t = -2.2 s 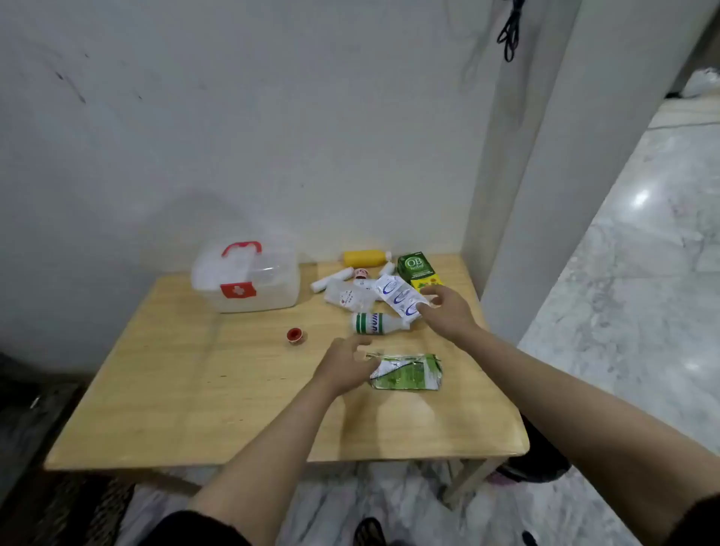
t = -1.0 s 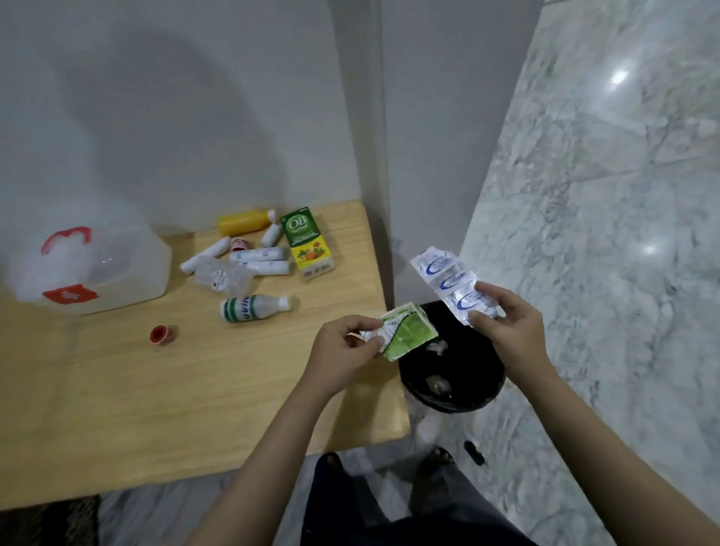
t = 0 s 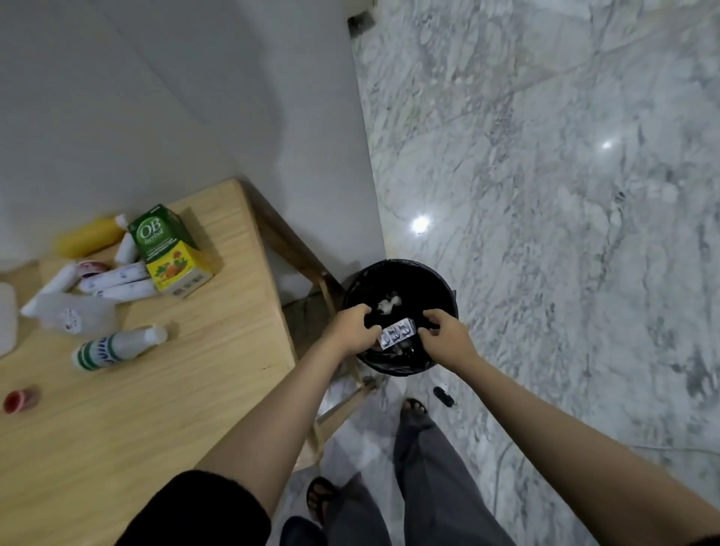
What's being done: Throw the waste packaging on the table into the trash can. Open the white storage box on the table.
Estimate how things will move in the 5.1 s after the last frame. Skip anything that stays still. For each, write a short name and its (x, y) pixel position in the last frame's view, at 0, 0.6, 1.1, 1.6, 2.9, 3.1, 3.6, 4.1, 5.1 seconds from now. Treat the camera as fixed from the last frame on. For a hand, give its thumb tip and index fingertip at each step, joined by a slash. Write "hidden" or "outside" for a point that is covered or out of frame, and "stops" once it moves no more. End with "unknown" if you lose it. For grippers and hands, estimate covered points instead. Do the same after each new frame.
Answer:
white storage box with clear lid and red handle: (7, 319) (7, 319) (7, 319) outside outside outside outside outside (9, 332)
left hand: (380, 323)/(367, 303) (137, 380)/(134, 350) outside outside outside outside outside outside outside
right hand: (419, 329)/(426, 313) (199, 332)/(197, 309) outside outside outside outside outside outside outside

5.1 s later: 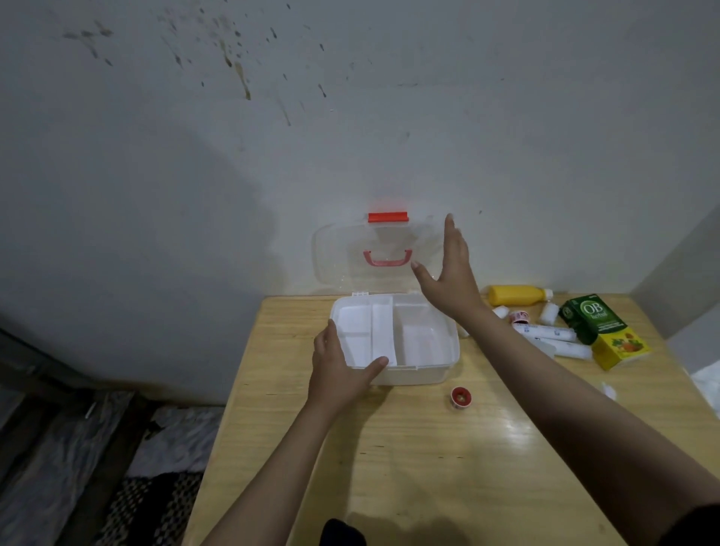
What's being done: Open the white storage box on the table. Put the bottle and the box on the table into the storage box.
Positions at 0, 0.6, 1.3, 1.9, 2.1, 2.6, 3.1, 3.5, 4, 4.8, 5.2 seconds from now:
clear plastic bottle: (524, 349) (524, 349) (503, 345) (447, 320) (416, 332) (406, 344) hidden hidden hidden hidden hidden
green and yellow medicine carton: (604, 331) (604, 331) (604, 331) (604, 331) (604, 331) (604, 331) (604, 331) (604, 331) (600, 324) (478, 302) (416, 324)
right hand: (413, 260)/(450, 216) (444, 302)/(461, 270) (510, 366)/(510, 329) (458, 334)/(452, 306) (420, 341)/(421, 326) (417, 356)/(400, 332) (395, 346)/(403, 324) (406, 342)/(408, 316) (594, 348)/(610, 335) (504, 323)/(504, 297) (433, 340)/(424, 320)

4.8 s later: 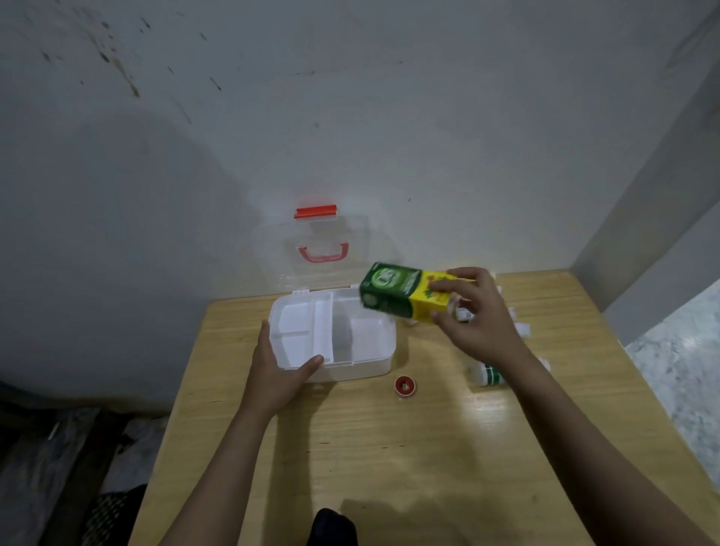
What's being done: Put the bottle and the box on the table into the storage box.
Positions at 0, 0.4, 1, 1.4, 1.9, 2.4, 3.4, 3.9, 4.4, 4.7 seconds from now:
green and yellow medicine carton: (408, 293) (354, 318) (343, 318) stops
white bottle with green-striped label: (497, 374) (497, 374) (497, 374) (497, 374) (504, 369) (490, 351) (375, 336) stops
pair of wrapped white bandage rolls: (520, 328) (520, 328) (520, 328) (520, 328) (520, 328) (520, 328) (520, 328) (472, 316) (486, 324) (487, 323)
right hand: (432, 312)/(431, 286) (370, 333)/(361, 314) (349, 327)/(342, 311) (359, 322)/(355, 296) (506, 357)/(549, 361) (489, 343)/(531, 337) (375, 333)/(379, 317) (461, 321)/(457, 304) (500, 347)/(493, 322) (490, 350)/(490, 324)

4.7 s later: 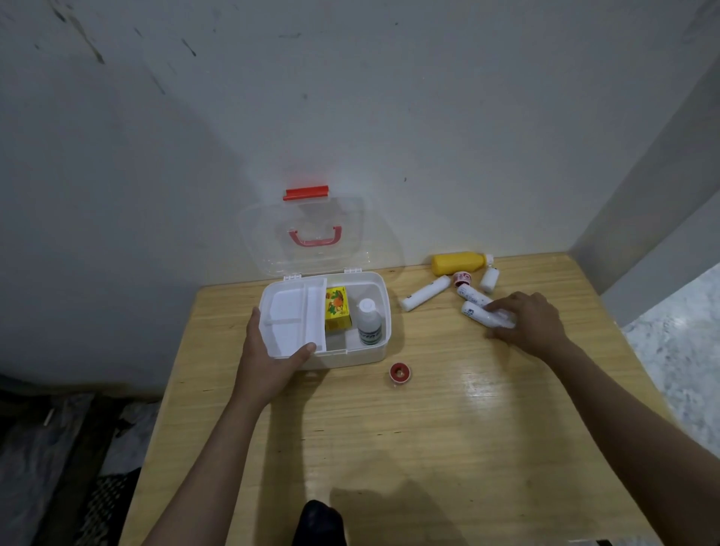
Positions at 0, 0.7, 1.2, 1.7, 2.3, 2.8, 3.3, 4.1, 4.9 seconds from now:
pair of wrapped white bandage rolls: (484, 307) (494, 306) (387, 275) (359, 287) stops
long wrapped white bandage roll: (425, 293) (425, 293) (425, 293) (425, 293) (425, 299) (425, 302) (435, 293) (302, 304) (306, 315)
right hand: (486, 335)/(487, 309) (496, 325)/(504, 308) (401, 282)/(390, 263) (373, 276)/(348, 270) (369, 285)/(367, 268) (441, 314)/(437, 292) (445, 304)/(451, 289) (296, 310)/(311, 302) (393, 379)/(410, 361)

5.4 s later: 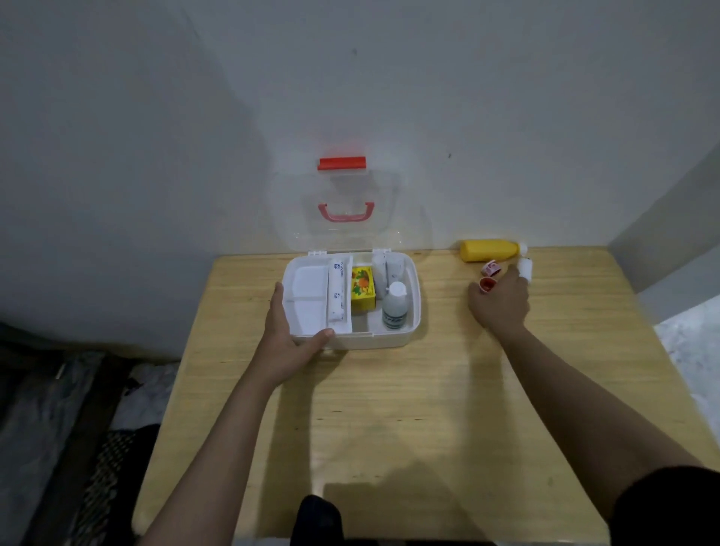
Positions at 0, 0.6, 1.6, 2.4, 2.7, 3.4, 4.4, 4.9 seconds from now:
red and white tape roll: (487, 285) (492, 287) (462, 278) (299, 268) stops
red and white tape roll: (491, 268) (483, 275) hidden hidden hidden (316, 284) stops
short white gauze roll: (524, 269) (524, 269) (524, 269) (524, 269) (524, 269) (525, 267) (303, 319) (307, 316)
right hand: (474, 284)/(502, 277) (479, 283)/(486, 274) (458, 282)/(456, 269) (297, 273)/(292, 258) (292, 280)/(303, 265) (519, 268)/(543, 263) (303, 317)/(304, 302) (467, 237)/(473, 228)

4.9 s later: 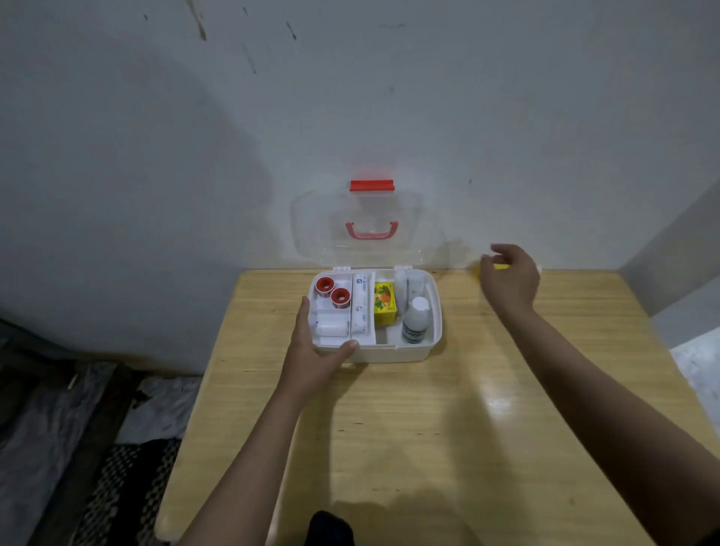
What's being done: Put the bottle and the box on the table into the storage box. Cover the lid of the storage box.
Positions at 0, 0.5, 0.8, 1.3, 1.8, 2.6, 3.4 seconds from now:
yellow bottle with white cap: (501, 267) (490, 274) (506, 273) (433, 293) (391, 333) (384, 331) (384, 331)
left hand: (356, 342)/(310, 295) (353, 344)/(309, 297) (351, 344)/(310, 297) (353, 346)/(307, 297) (365, 348)/(317, 297) (356, 348)/(310, 296) (327, 314)/(307, 293)
right hand: (486, 258)/(491, 250) (494, 257)/(515, 268) (500, 260)/(537, 263) (422, 309)/(456, 254) (396, 330)/(399, 321) (421, 215)/(424, 209) (392, 326)/(412, 306)

